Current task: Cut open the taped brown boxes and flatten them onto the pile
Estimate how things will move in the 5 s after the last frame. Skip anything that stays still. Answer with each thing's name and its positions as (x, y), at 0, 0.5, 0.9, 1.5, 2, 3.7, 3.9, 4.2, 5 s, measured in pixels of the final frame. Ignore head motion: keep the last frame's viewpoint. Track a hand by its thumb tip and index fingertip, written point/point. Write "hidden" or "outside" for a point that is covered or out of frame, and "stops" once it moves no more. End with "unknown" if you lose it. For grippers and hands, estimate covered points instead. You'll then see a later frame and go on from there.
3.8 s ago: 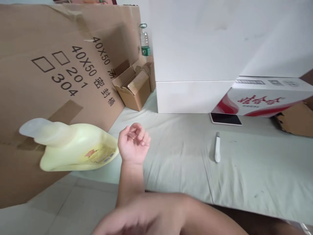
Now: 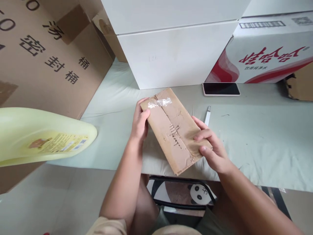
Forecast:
small brown taped cardboard box: (174, 131) (173, 132) (174, 133) (198, 164) (209, 194) (208, 180) (209, 185) (211, 193) (209, 208)
white utility knife: (207, 117) (207, 117) (207, 117) (207, 117) (207, 117) (207, 117) (207, 117) (207, 117) (204, 159)
left hand: (149, 109)/(148, 102) (149, 111)/(148, 103) (148, 111)/(147, 104) (159, 129)/(156, 124) (172, 151)/(167, 140) (180, 146)/(174, 139) (178, 148)/(173, 143) (176, 150)/(172, 142) (186, 168)/(183, 147)
right hand: (198, 147)/(194, 143) (201, 145)/(194, 141) (201, 144)/(193, 141) (221, 170)/(210, 161) (248, 207)/(226, 173) unknown

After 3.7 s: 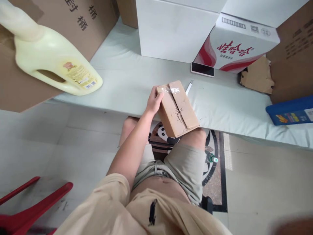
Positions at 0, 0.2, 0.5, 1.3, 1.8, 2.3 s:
white utility knife: (189, 88) (189, 88) (189, 88) (178, 101) stops
left hand: (165, 90)/(162, 90) (164, 91)/(161, 92) (162, 92)/(160, 92) (166, 96)/(167, 90) stops

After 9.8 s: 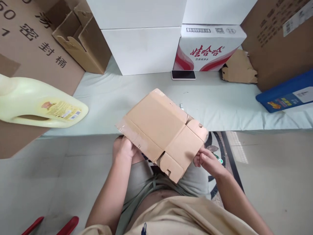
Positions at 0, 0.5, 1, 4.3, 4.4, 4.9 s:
small brown taped cardboard box: (161, 134) (266, 89) (261, 59) hidden hidden hidden
right hand: (201, 153)/(195, 156) (255, 112)/(256, 119) (251, 84)/(252, 84) (129, 102)/(143, 112) (104, 88)/(118, 94) (79, 62)/(76, 63)

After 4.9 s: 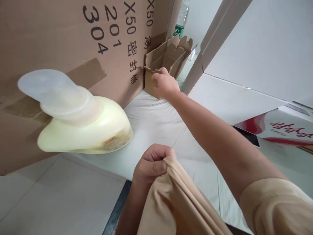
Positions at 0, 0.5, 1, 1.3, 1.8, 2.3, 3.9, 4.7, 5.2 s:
brown cardboard box with torn, ribbed bottom: (161, 70) (190, 127) (229, 148) (222, 149) (224, 153) (229, 163) (243, 138) (220, 163) (208, 159)
left hand: (167, 164)/(164, 172) outside outside outside (256, 178)/(265, 183) (227, 153)/(222, 146) unknown
right hand: (157, 85)/(151, 83) (235, 164)/(229, 168) (270, 195)/(299, 214) (255, 192)/(266, 190) (261, 197)/(269, 199) (266, 193)/outside (283, 201)/(267, 171) (265, 189)/(261, 187) (246, 182)/(248, 183)

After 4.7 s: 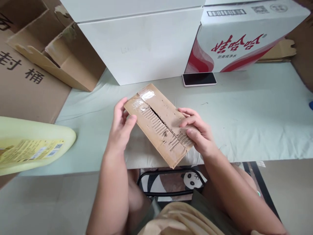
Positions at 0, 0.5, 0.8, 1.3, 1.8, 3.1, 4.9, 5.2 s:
brown cardboard box with torn, ribbed bottom: (160, 124) (160, 124) (162, 125) (163, 130) (165, 129) (163, 129) (151, 119) (158, 101)
white utility knife: hidden (206, 141) (203, 125) (197, 107) (208, 80) (157, 113) hidden hidden
left hand: (133, 114)/(125, 99) (137, 114)/(126, 101) (139, 113)/(129, 100) (135, 119)/(128, 104) (140, 119)/(134, 103) (142, 120)/(139, 107) (101, 115)/(114, 106) (107, 108)/(124, 102)
right hand: (184, 130)/(179, 131) (200, 128)/(204, 128) (197, 120)/(198, 118) (191, 112)/(191, 106) (205, 111)/(197, 89) (172, 128)/(158, 124) (186, 129)/(180, 114) (178, 130)/(183, 113)

